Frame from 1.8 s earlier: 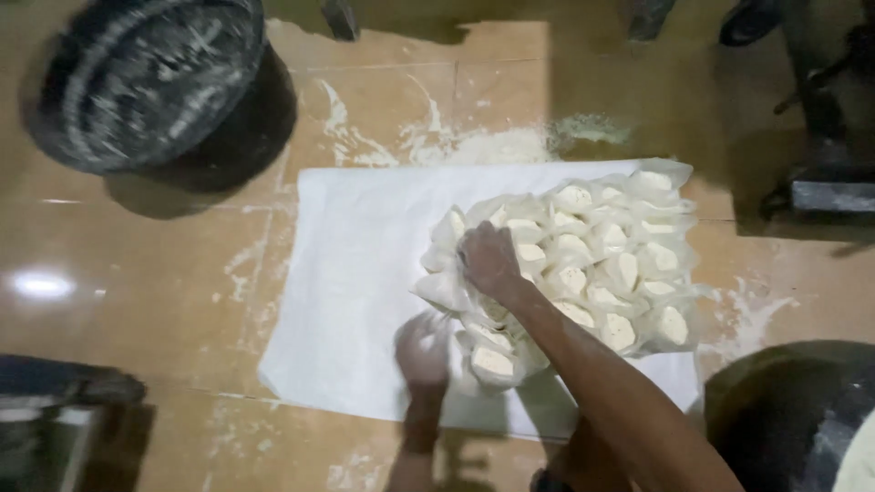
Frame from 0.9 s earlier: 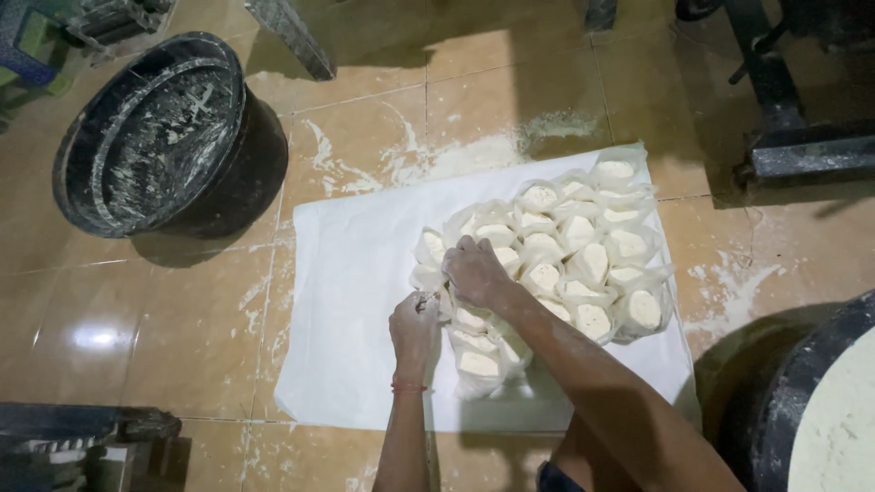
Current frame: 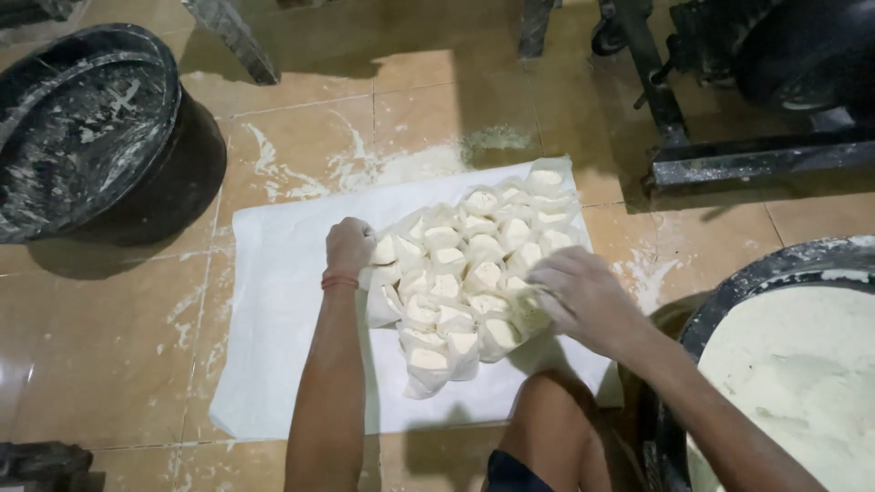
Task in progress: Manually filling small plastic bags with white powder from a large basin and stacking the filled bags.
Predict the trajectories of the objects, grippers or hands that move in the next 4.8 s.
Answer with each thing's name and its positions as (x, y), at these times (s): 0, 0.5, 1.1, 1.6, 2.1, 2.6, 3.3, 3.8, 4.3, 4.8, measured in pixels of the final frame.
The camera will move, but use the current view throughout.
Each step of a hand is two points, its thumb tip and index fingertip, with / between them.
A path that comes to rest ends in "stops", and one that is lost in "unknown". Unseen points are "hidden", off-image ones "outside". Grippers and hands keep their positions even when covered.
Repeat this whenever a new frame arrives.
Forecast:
left hand: (369, 237)/(372, 237) (368, 255)/(371, 248) (384, 306)/(382, 305) (423, 280)/(437, 257) (663, 320)/(690, 308) (815, 442)/(814, 419) outside outside outside outside
right hand: (541, 296)/(537, 289) (614, 311)/(608, 290) (613, 319)/(608, 300) outside outside outside outside outside outside outside

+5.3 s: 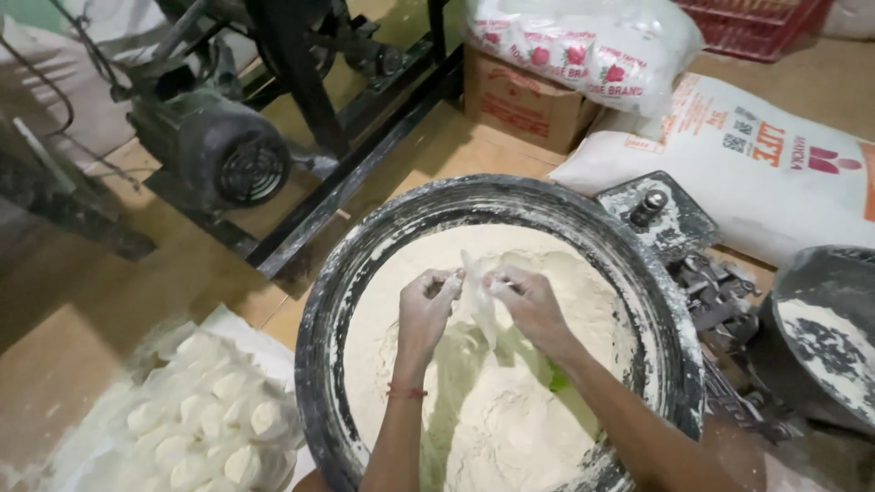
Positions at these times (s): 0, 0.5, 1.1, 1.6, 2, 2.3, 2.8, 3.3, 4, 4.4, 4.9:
green plastic scoop: (558, 379) (558, 379) (572, 373) (538, 242) (543, 325) (592, 326) (565, 328) (540, 318) (528, 324) (558, 240) (568, 294)
small clear plastic bag: (477, 294) (481, 301) (468, 296) (469, 287) (474, 299) (504, 321) (516, 334) (518, 333) (521, 335) (514, 328) (512, 331)
left hand: (461, 279)/(463, 286) (472, 289)/(469, 294) (447, 289)/(461, 283) (449, 295)/(459, 280) (465, 310)/(470, 279) (494, 328)/(500, 294) (516, 351)/(519, 308) (506, 345)/(509, 328) (520, 345)/(518, 310) (525, 346)/(514, 307) (520, 344)/(513, 305)
right hand: (490, 285)/(484, 289) (480, 296)/(481, 297) (600, 383)/(601, 382) (579, 275)/(579, 273) (565, 327)/(576, 333) (640, 323)/(662, 338) (611, 319)/(644, 346) (571, 323)/(583, 323) (594, 348)/(586, 351) (615, 256)/(612, 259) (623, 381)/(632, 386)

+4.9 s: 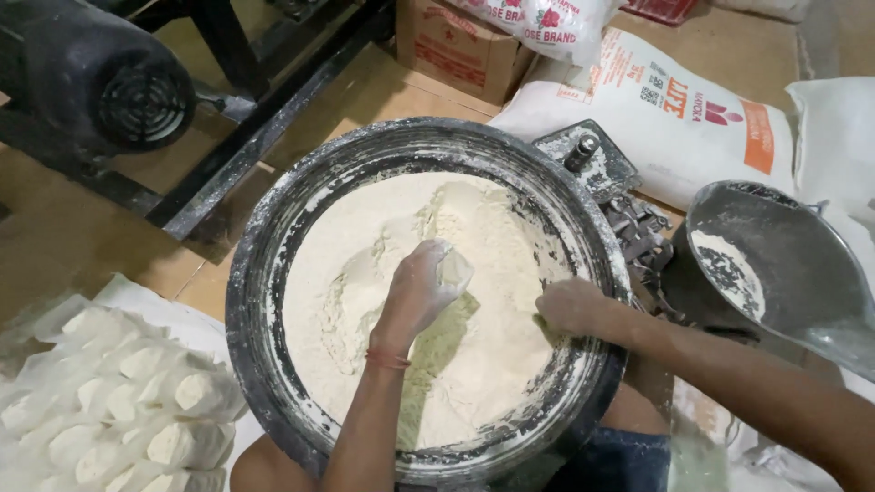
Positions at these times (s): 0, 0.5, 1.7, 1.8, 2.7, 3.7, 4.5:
green plastic scoop: (505, 233) (515, 287) (508, 247) (497, 281) (500, 267) (463, 263) (512, 343)
right hand: (552, 314)/(559, 318) (568, 265)/(585, 277) (556, 272)/(567, 272) (535, 282)/(547, 291) (540, 248)/(562, 263) (508, 289)/(506, 294) (562, 329)/(557, 326)

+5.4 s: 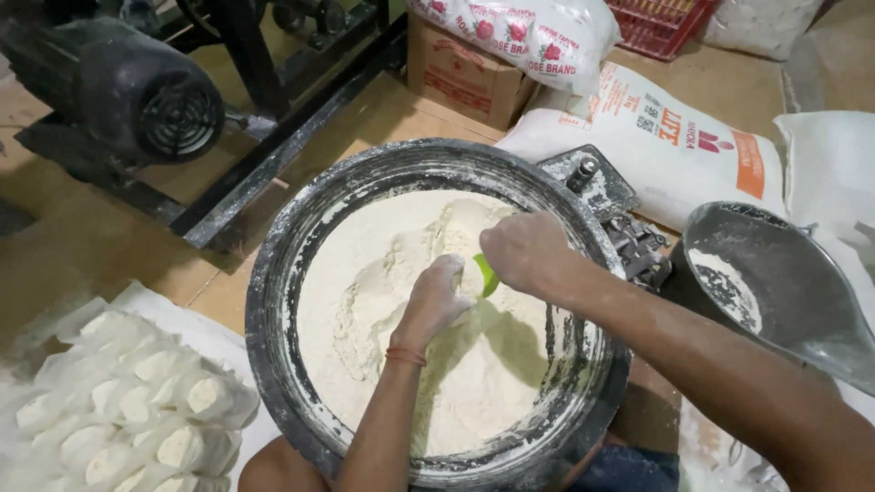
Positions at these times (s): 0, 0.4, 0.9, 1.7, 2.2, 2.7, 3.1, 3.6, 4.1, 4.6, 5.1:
green plastic scoop: (485, 273) (499, 315) (507, 331) stops
small clear plastic bag: (466, 284) (466, 288) (471, 303) (473, 307) (478, 302) (767, 228) (739, 252) (738, 249) (762, 260) stops
left hand: (468, 307)/(463, 267) (462, 305)/(463, 270) (450, 294)/(444, 246) (456, 290)/(455, 305) (465, 277)/(463, 277) (454, 275)/(442, 267) (440, 278)/(422, 278) (428, 281)/(413, 283) (413, 279)/(403, 276) (435, 279)/(420, 276) (452, 289)/(443, 283)
right hand: (489, 241)/(506, 255) (490, 275)/(510, 267) (502, 286)/(510, 302) (492, 308)/(490, 288) (503, 296)/(510, 292) (812, 218)/(809, 207) (780, 241)/(779, 232) (784, 232)/(782, 225) (817, 249)/(823, 235) (646, 426)/(700, 416) (749, 430)/(747, 436)

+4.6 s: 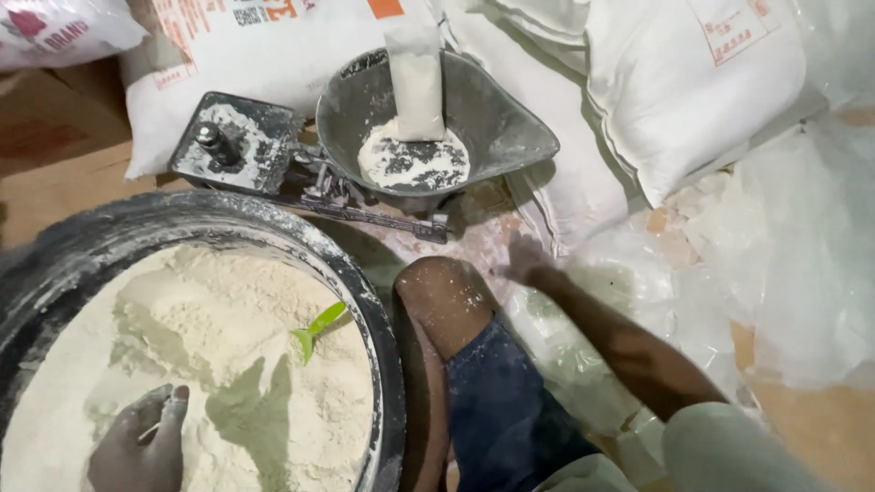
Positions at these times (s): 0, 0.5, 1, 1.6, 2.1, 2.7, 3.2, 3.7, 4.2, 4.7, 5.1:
green plastic scoop: (316, 329) (316, 329) (316, 329) (316, 329) (316, 329) (324, 330) (165, 292) (266, 339) (250, 329) (210, 361) (178, 386)
small clear plastic bag: hidden (500, 229) (204, 316) (119, 448) (102, 431) (96, 436) (45, 459) (84, 429) (198, 392) (225, 406) (182, 414)
left hand: (179, 399)/(169, 405) (196, 400)/(189, 395) (244, 372)/(247, 364) (103, 446)/(103, 464) (84, 461)/(91, 468) (77, 459)/(69, 434) outside/(0, 475) (103, 460)/(89, 438) (212, 403)/(176, 378) (231, 397)/(207, 373) (175, 416)/(149, 396)
right hand: (491, 274)/(516, 227) (526, 239)/(531, 242) (246, 323)/(261, 327) (155, 435)/(160, 412) (129, 405)/(162, 407) (333, 322)/(347, 313) (230, 274)/(217, 273) (283, 329)/(286, 320) (263, 303)/(303, 286) (227, 367)/(241, 360) (232, 373)/(241, 376)

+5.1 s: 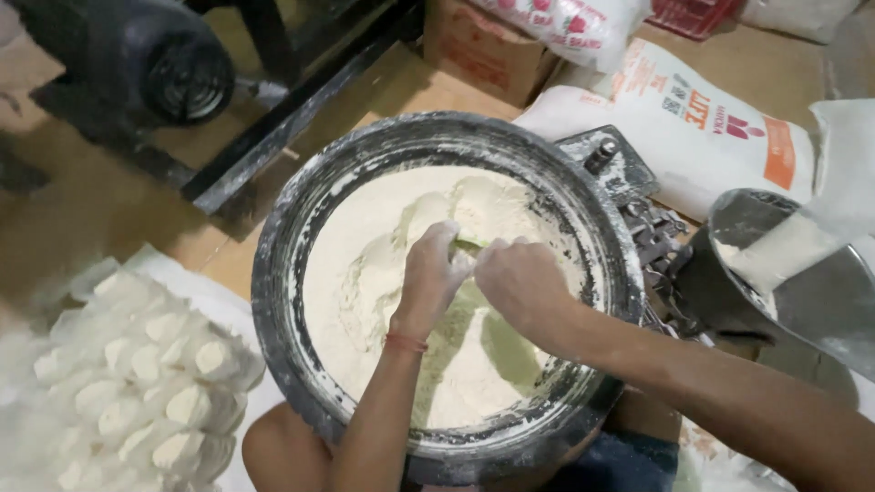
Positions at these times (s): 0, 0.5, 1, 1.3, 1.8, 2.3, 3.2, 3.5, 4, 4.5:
green plastic scoop: (468, 245) (505, 240) (476, 317) (500, 279) (482, 255) hidden hidden hidden (486, 328) (486, 322)
small clear plastic bag: (462, 260) (452, 247) (424, 249) (427, 249) (463, 260) (455, 261) (448, 276) (441, 278) (438, 275) (439, 267)
left hand: (463, 258)/(459, 233) (453, 260)/(450, 227) (423, 247)/(424, 239) (419, 238)/(417, 232) (463, 268)/(456, 248) (452, 249)/(450, 246) (437, 251)/(442, 258) (424, 248)/(429, 257) (425, 268)/(427, 255) (423, 269)/(438, 248)
right hand: (508, 270)/(508, 277) (543, 233)/(554, 237) (507, 312)/(519, 315) (538, 268)/(559, 285) (516, 260)/(524, 258) (476, 244)/(477, 240) (448, 243)/(455, 244) (440, 236)/(448, 242) (493, 300)/(499, 306) (524, 305)/(533, 312)

